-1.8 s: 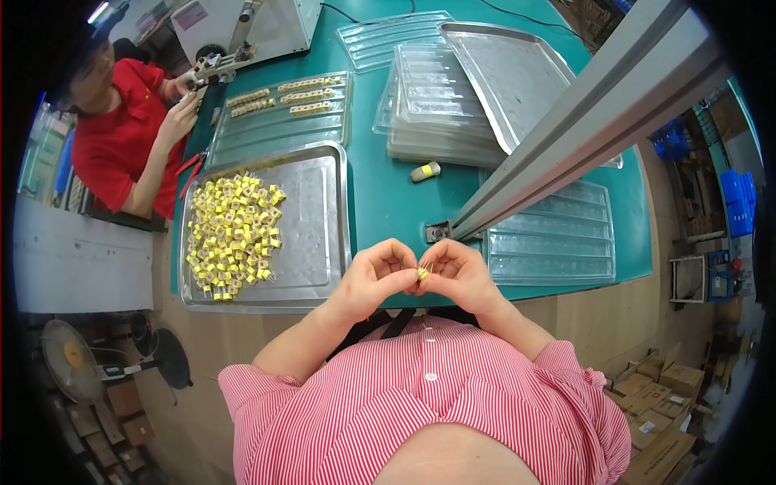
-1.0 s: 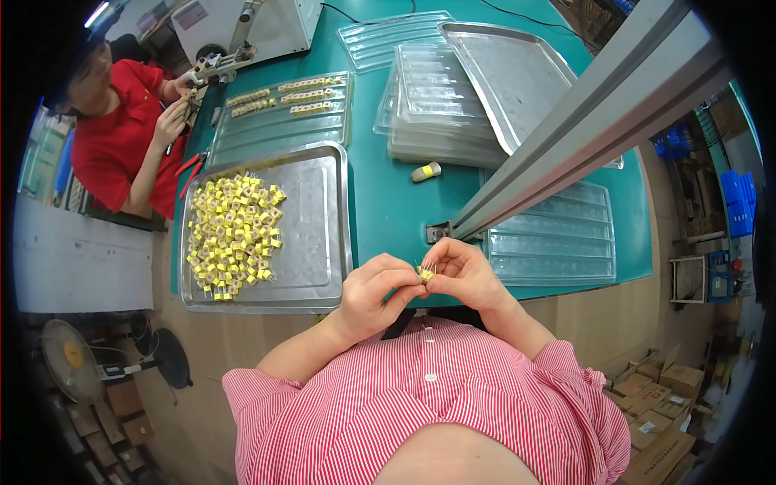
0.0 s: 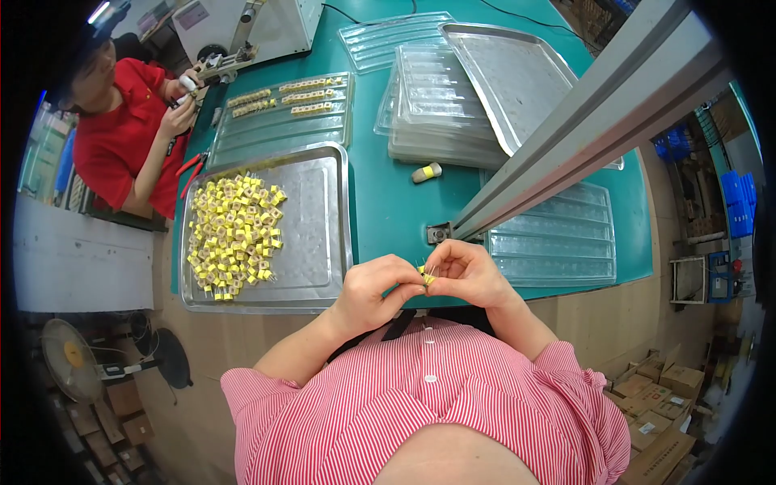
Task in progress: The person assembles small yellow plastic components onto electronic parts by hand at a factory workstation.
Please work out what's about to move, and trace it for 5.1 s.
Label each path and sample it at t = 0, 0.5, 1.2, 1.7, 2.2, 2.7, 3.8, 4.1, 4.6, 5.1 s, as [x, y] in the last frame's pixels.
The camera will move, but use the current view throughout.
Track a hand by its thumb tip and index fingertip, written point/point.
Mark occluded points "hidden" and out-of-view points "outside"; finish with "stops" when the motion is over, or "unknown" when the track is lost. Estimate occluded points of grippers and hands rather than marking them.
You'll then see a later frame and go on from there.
small yellow-taped pinned component: [427, 278] [417, 270] [301, 185] [249, 146] stops
small yellow-taped pinned component: hidden hidden [413, 278] [413, 278] [408, 275] [416, 272] [430, 267] [423, 276] [429, 276] [429, 282]
left hand: [419, 288]/[417, 279] [408, 274]/[407, 268] [239, 147]/[230, 146] [296, 157]/[287, 147] [410, 291]/[406, 269] [413, 274]/[408, 264] [419, 274]/[416, 265] [412, 271]/[412, 270] [416, 280]/[415, 267] [420, 284]/[415, 275]
right hand: [431, 288]/[429, 269] [420, 274]/[415, 260] [454, 264]/[447, 258] [452, 266]/[445, 260] [442, 267]/[434, 261] [419, 288]/[424, 263] [434, 263]/[425, 253] [430, 277]/[426, 264] [433, 278]/[428, 263] [433, 283]/[429, 269]

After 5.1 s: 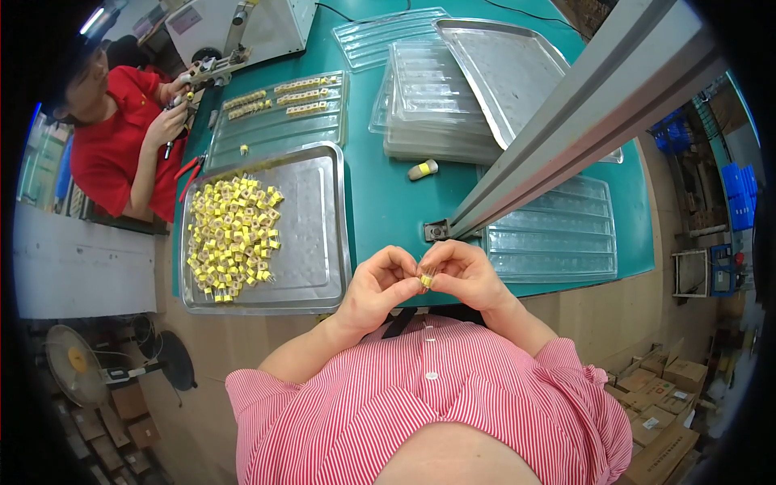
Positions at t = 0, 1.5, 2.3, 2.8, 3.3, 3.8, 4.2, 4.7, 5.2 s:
small yellow-taped pinned component: [427, 280] [424, 273] [421, 282] [424, 281] [429, 267] [427, 270] [421, 261] [424, 261] [428, 276]
left hand: [417, 283]/[412, 273] [417, 281]/[412, 273] [418, 288]/[412, 279] [416, 278]/[411, 273] [423, 282]/[416, 268] [420, 280]/[419, 272] [407, 261]/[409, 260] [413, 269]/[408, 264] [415, 274]/[412, 270]
right hand: [431, 282]/[426, 267] [430, 276]/[423, 258] [430, 286]/[424, 270] [431, 281]/[424, 268] [436, 266]/[425, 252] [434, 270]/[425, 256] [433, 262]/[421, 242] [433, 258]/[424, 250] [434, 273]/[426, 264]

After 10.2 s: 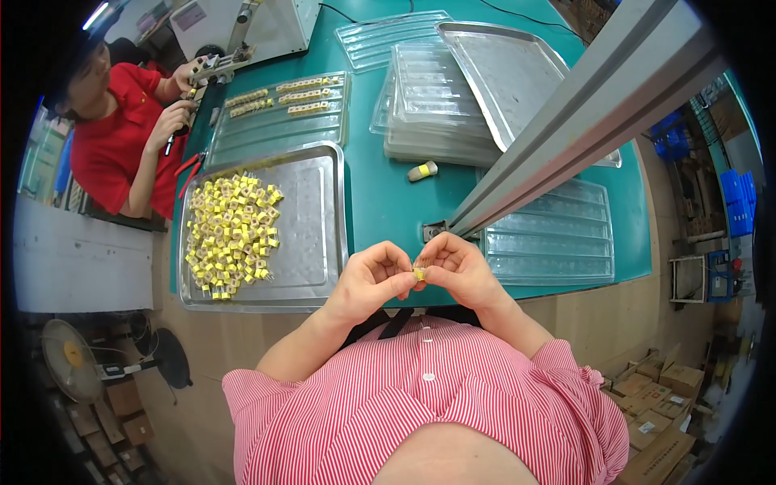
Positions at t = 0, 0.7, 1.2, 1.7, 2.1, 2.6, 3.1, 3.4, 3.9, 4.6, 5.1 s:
small yellow-taped pinned component: [420, 274] [420, 276] [419, 276] [421, 254] [417, 252] [408, 244] [400, 244] [304, 186] [238, 147] [237, 150] [236, 153]
left hand: [413, 278]/[408, 269] [416, 279]/[409, 271] [415, 278]/[409, 272] [410, 270]/[407, 261] [410, 270]/[404, 259] [408, 265]/[399, 258] [392, 254]/[389, 253] [287, 179]/[284, 181] [236, 143]/[233, 144] [254, 133]/[247, 132] [416, 264]/[419, 234]
right hand: [426, 272]/[425, 256] [425, 275]/[425, 258] [426, 274]/[426, 259] [435, 250]/[424, 244] [432, 247]/[422, 239] [426, 238]/[419, 236] [416, 244]/[414, 245] [424, 243]/[417, 242] [431, 252]/[426, 255] [426, 259]/[420, 261] [457, 250]/[450, 253]

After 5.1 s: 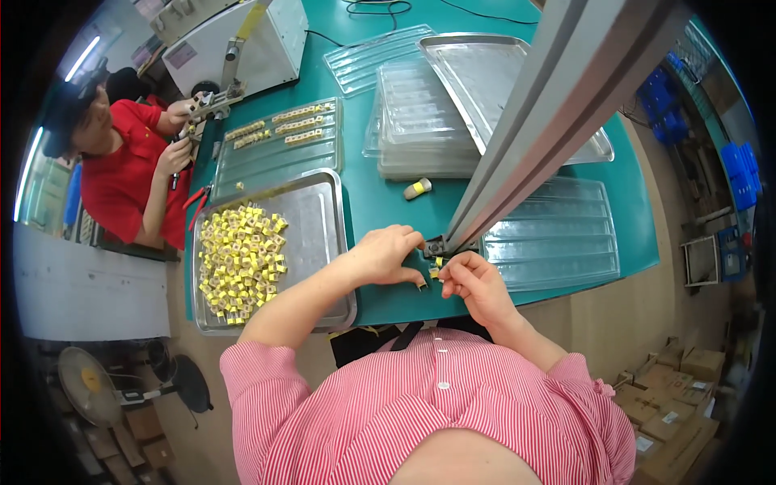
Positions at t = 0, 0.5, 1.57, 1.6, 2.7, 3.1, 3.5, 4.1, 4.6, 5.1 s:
left hand: [419, 280]/[420, 251] [411, 291]/[406, 272] [417, 295]/[411, 288] [417, 296]/[410, 288] [420, 293]/[415, 287] [421, 293]/[416, 287] [425, 293]/[413, 277] [414, 288]/[410, 280] stops
right hand: [455, 264]/[449, 267] [444, 268]/[438, 268] [429, 281]/[422, 276] [429, 282]/[423, 277] [431, 282]/[428, 273] [432, 283]/[429, 275] [432, 275]/[429, 266] [428, 277]/[426, 269] stops

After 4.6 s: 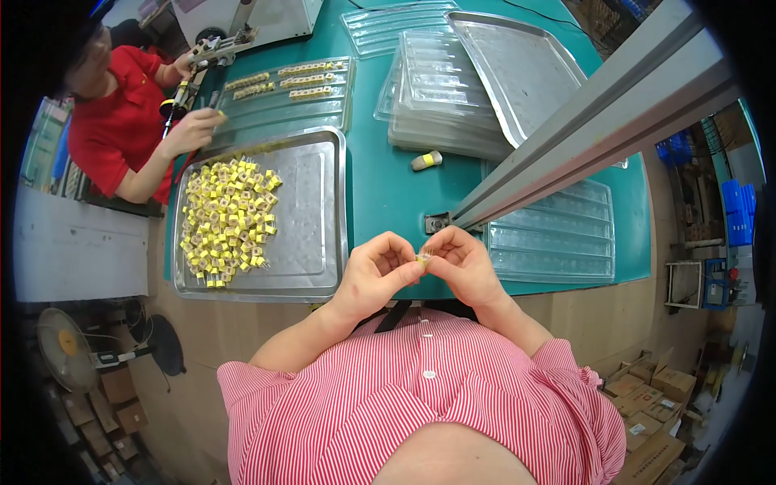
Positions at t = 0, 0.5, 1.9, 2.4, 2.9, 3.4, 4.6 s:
small yellow-taped pinned component: [423, 258] [423, 256] [429, 250] [429, 258] [428, 266] [429, 267] [430, 277]
right hand: [427, 261]/[428, 249] [428, 256]/[430, 246] [436, 247]/[425, 236] [436, 256]/[425, 245] [434, 267]/[425, 253] [434, 272]/[423, 233] [435, 279]/[429, 241]

